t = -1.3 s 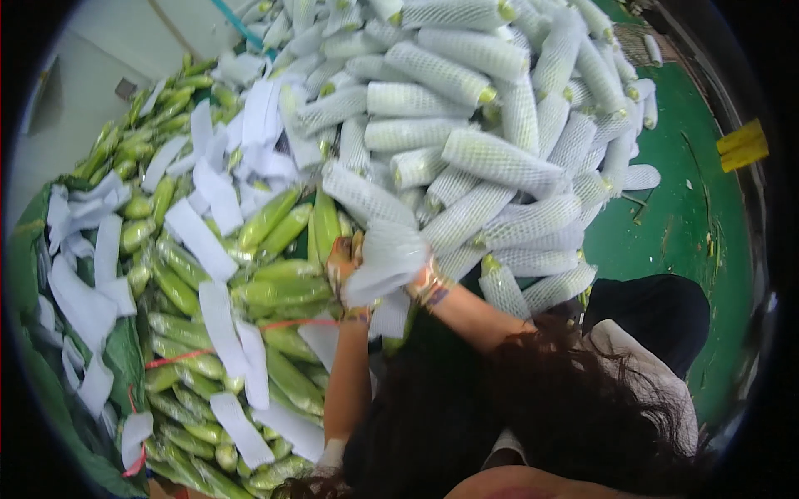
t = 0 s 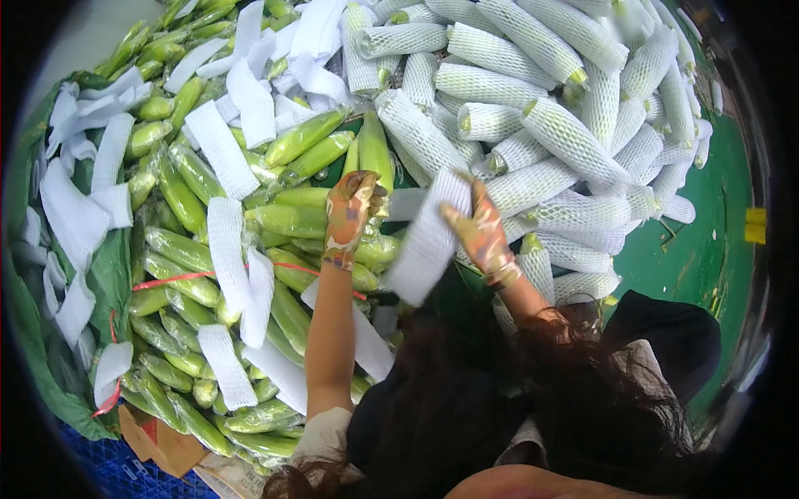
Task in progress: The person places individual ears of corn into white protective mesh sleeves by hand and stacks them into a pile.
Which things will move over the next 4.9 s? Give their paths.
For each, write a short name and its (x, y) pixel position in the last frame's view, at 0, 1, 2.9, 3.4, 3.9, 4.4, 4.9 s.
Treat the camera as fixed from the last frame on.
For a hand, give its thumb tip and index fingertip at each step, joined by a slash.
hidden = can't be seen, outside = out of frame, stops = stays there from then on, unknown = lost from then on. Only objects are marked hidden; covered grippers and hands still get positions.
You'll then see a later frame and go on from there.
white foam mesh sleeve: (429, 236) (380, 206) (427, 150) stops
white foam mesh sleeve: (320, 81) (320, 81) (369, 100) (404, 126) (407, 214) (346, 199) (353, 123)
green ear of corn: (373, 152) (363, 142) (427, 150) stops
plastic-wrapped green ear of corn: (290, 221) (290, 221) (290, 221) (290, 221) (291, 223) (293, 215) (369, 182)
left hand: (375, 180)/(375, 178) (343, 160)/(357, 161) (329, 75)/(314, 54) (343, 153)/(336, 136) (382, 207)/(366, 204) (368, 233)/(375, 213) (326, 120)/(332, 118)
right hand: (447, 205)/(463, 175) (396, 187)/(395, 182) (346, 51)/(336, 1) (377, 137)/(372, 130) (399, 258)/(390, 240) (380, 220)/(396, 206) (382, 121)/(387, 120)

